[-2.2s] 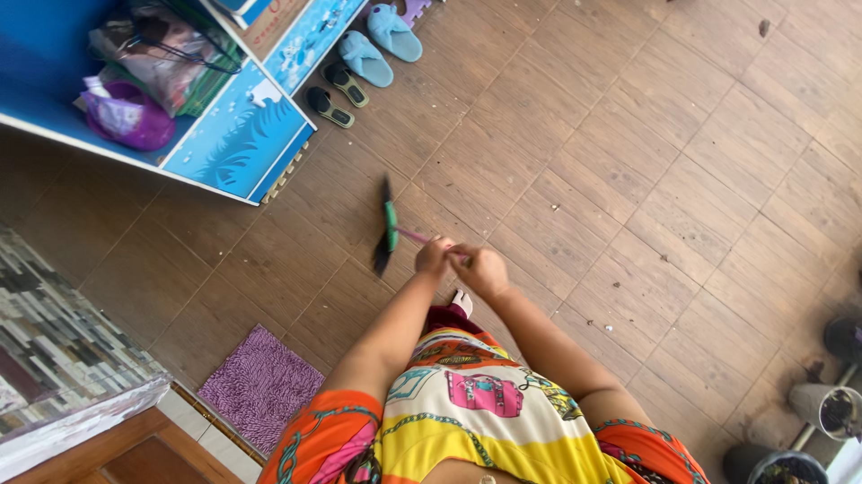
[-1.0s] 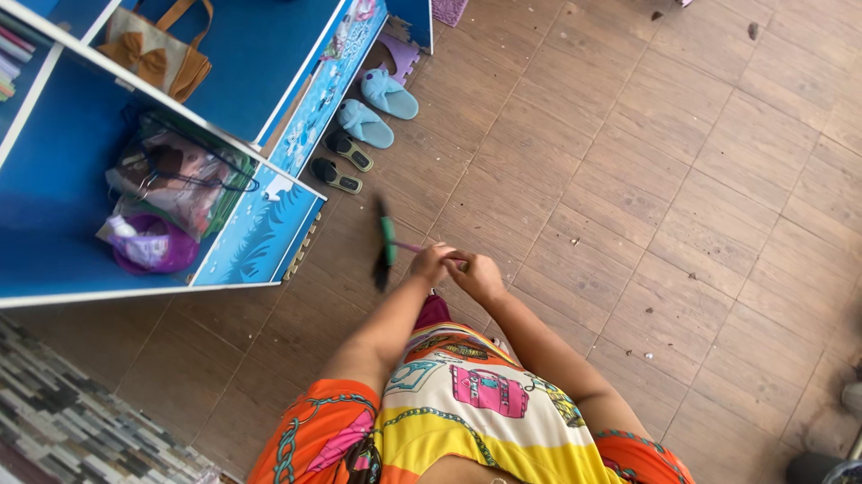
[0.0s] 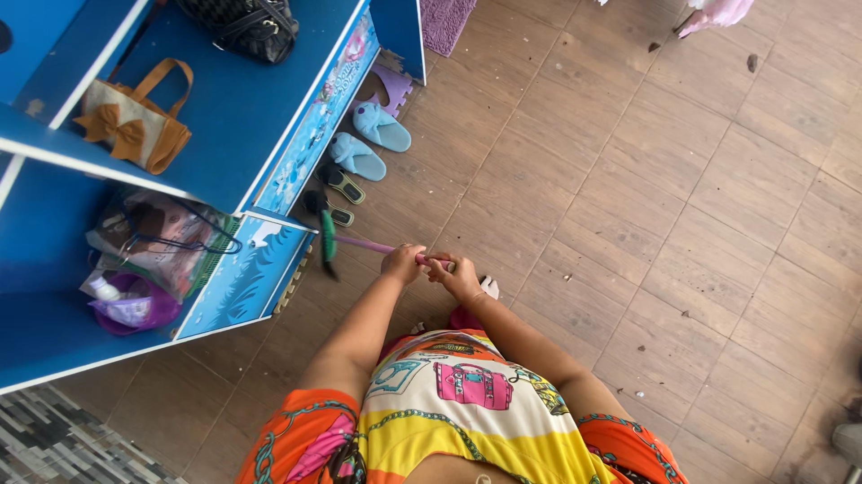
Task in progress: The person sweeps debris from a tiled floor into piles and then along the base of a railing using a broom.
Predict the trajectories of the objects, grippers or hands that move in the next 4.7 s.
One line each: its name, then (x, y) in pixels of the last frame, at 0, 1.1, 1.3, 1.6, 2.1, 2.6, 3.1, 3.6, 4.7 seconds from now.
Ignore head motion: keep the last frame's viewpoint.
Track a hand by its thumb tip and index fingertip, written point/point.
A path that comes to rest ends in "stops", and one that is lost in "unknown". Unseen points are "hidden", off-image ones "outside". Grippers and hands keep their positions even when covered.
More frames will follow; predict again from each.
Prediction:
broom with pink handle and green head: (331, 238) (363, 183) (430, 183) (508, 161) (402, 124) (505, 121) (444, 28) (446, 49) outside
left hand: (425, 261)/(425, 251) (454, 226)/(456, 223) (480, 218)/(484, 219) (485, 211)/(496, 208) (462, 173)/(460, 174) (533, 158)/(530, 158) (508, 80)/(511, 74) (507, 96)/(510, 100) (504, 40)/(511, 48)
right hand: (430, 261)/(426, 259) (469, 220)/(465, 218) (469, 217)/(473, 215) (449, 208)/(456, 215) (462, 160)/(462, 160) (524, 136)/(526, 139) (520, 65)/(517, 63) (509, 64)/(508, 67) (509, 8)/(510, 13)

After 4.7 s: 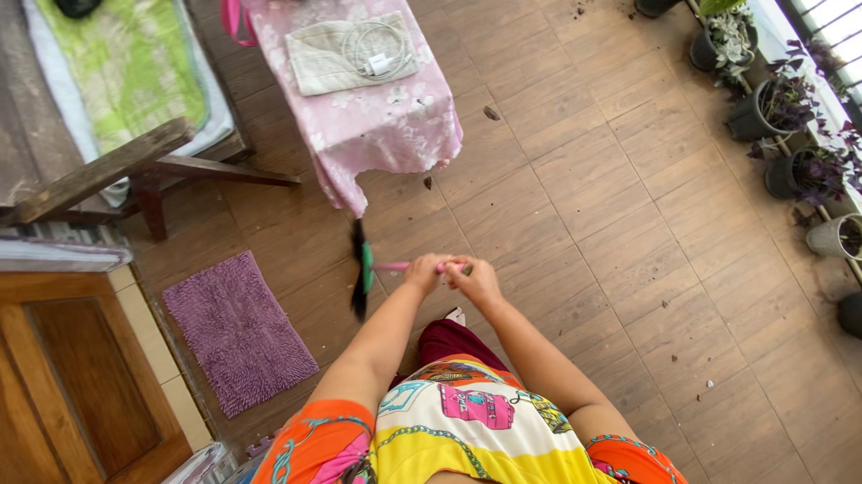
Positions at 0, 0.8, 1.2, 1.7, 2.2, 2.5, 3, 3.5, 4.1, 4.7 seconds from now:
broom with pink handle and green head: (370, 266) (419, 277) (517, 283) outside (541, 381) (583, 325) outside (640, 357) (742, 434) (733, 473)
left hand: (444, 264)/(454, 261) (465, 314)/(471, 310) (487, 352)/(500, 352) outside (533, 434)/(542, 435) (555, 428)/(556, 426) outside (607, 398)/(606, 395) (673, 451)/(683, 457) (669, 480)/(669, 476)
right hand: (448, 264)/(447, 262) (466, 311)/(465, 310) (473, 371)/(484, 369) outside (557, 449)/(546, 452) (600, 480)/(587, 469) outside (656, 407)/(649, 404) (731, 441)/(729, 446) (743, 481)/(742, 482)

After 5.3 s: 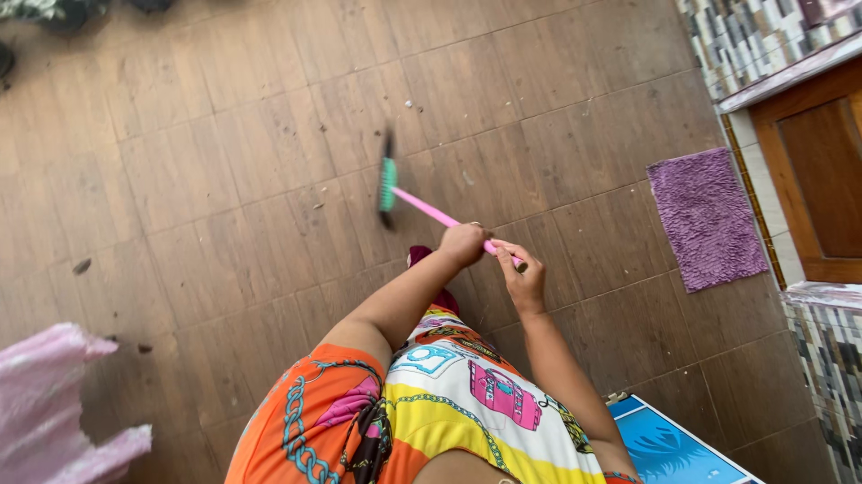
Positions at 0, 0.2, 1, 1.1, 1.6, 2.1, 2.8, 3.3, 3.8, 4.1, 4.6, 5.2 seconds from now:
broom with pink handle and green head: (392, 188) (499, 187) (296, 156) (231, 152) (401, 119) (465, 122) (457, 118) (528, 86) (357, 98) (358, 60) outside (329, 57)
left hand: (484, 247)/(487, 242) (518, 245)/(516, 240) (370, 181)/(366, 176) (359, 176)/(358, 176) (456, 153)/(451, 151) (490, 175)/(487, 173) (549, 144)/(551, 139) (551, 134)/(548, 130) (463, 107)/(460, 105) (486, 63)/(487, 59) (536, 18)/(530, 23) (449, 30)/(449, 34)
right hand: (501, 248)/(496, 246) (499, 237)/(504, 233) (358, 166)/(358, 169) (368, 159)/(362, 162) (435, 124)/(438, 126) (474, 153)/(477, 152) (583, 117)/(575, 119) (535, 112)/(539, 111) (479, 78)/(472, 82) (512, 26)/(503, 34) outside outside

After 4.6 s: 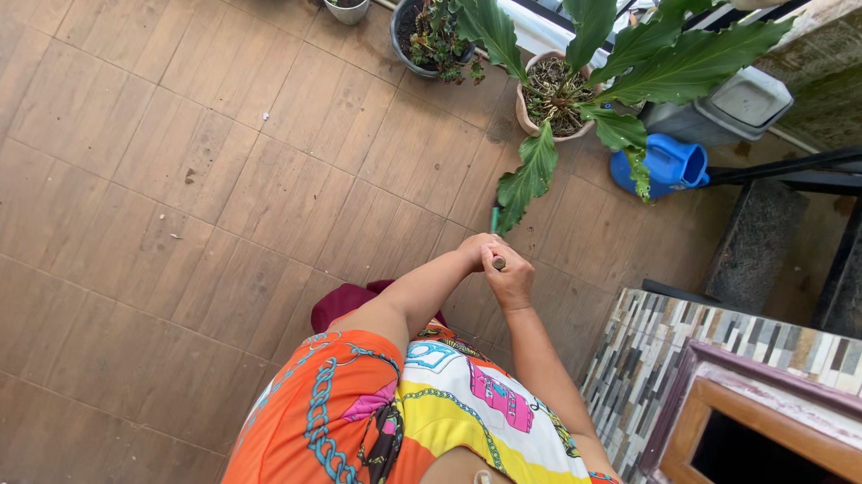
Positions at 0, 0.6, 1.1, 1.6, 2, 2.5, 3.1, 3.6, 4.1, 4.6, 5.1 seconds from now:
broom with pink handle and green head: (494, 221) (310, 169) (499, 157) (379, 112) (186, 53) (351, 36) outside outside outside outside outside
left hand: (510, 264)/(506, 261) (444, 210)/(443, 211) (513, 203)/(511, 203) (411, 154)/(408, 152) (332, 109)/(332, 107) (390, 78)/(390, 76) (370, 37)/(366, 24) (396, 65)/(394, 63) (405, 42)/(402, 31) (399, 52)/(401, 50) (323, 14)/(322, 2)
right hand: (485, 248)/(488, 245) (482, 207)/(472, 211) (488, 187)/(493, 183) (375, 126)/(378, 122) (329, 85)/(326, 90) (345, 48)/(350, 45) (357, 23)/(360, 18) (393, 62)/(400, 56) (400, 11)/(393, 5) (373, 28)/(371, 21) outside

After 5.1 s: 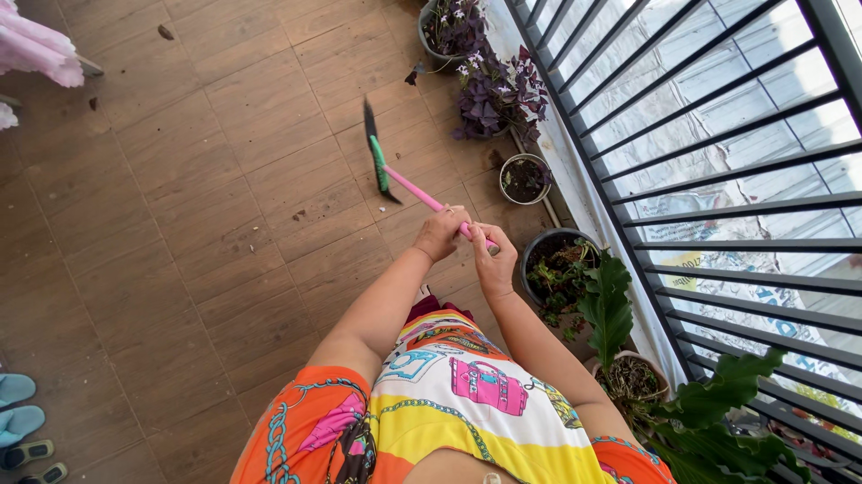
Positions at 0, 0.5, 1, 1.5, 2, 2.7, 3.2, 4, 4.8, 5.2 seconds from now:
broom with pink handle and green head: (381, 165) (464, 192) (386, 127) (462, 212) (381, 133) (396, 441) (442, 457) (349, 257) (368, 353) (321, 246)
left hand: (460, 229)/(466, 224) (472, 217)/(472, 210) (448, 168)/(450, 165) (512, 188)/(510, 181) (479, 180)/(477, 175) (424, 369)/(417, 368) (459, 397)/(453, 394) (397, 261)/(390, 258) (389, 287)/(389, 292) (369, 245)/(369, 240)
right hand: (473, 229)/(471, 230) (446, 209)/(455, 206) (449, 170)/(456, 169) (501, 181)/(509, 178) (508, 199)/(500, 189) (423, 388)/(435, 380) (466, 413)/(460, 408) (397, 327)/(404, 312) (376, 303)/(376, 302) (369, 300)/(369, 289)

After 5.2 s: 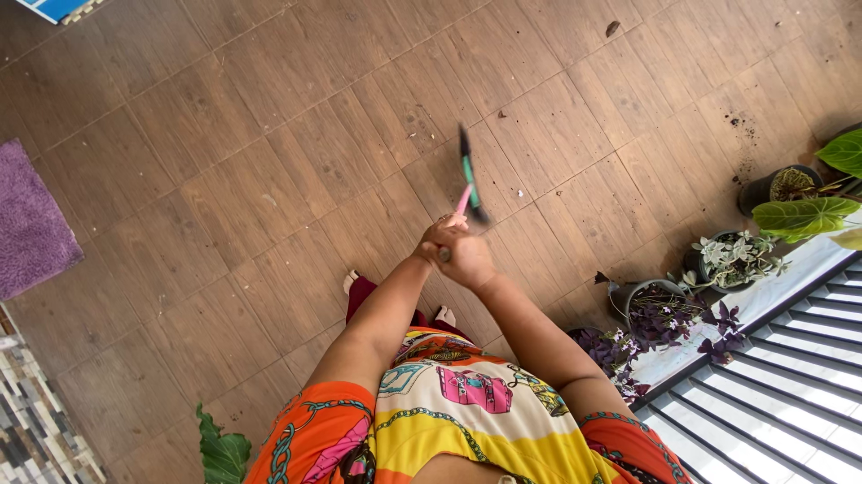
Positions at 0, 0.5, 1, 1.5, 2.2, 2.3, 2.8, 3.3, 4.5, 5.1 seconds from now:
broom with pink handle and green head: (470, 184) (308, 206) (301, 204) (347, 123) (311, 175) (344, 161) (425, 71) (218, 97) (192, 8) outside
left hand: (464, 226)/(469, 225) (360, 229)/(360, 218) (359, 219)/(361, 205) (350, 186)/(354, 181) (377, 179)/(380, 171) (405, 170)/(410, 161) (436, 114)/(439, 107) (319, 97)/(318, 97) (289, 31)/(284, 17) outside
right hand: (426, 246)/(436, 244) (335, 227)/(344, 229) (340, 215)/(344, 209) (279, 207)/(292, 204) (359, 173)/(364, 167) (389, 162)/(394, 160) (370, 104)/(382, 103) (298, 87)/(305, 85) (257, 4)/(266, 3) outside

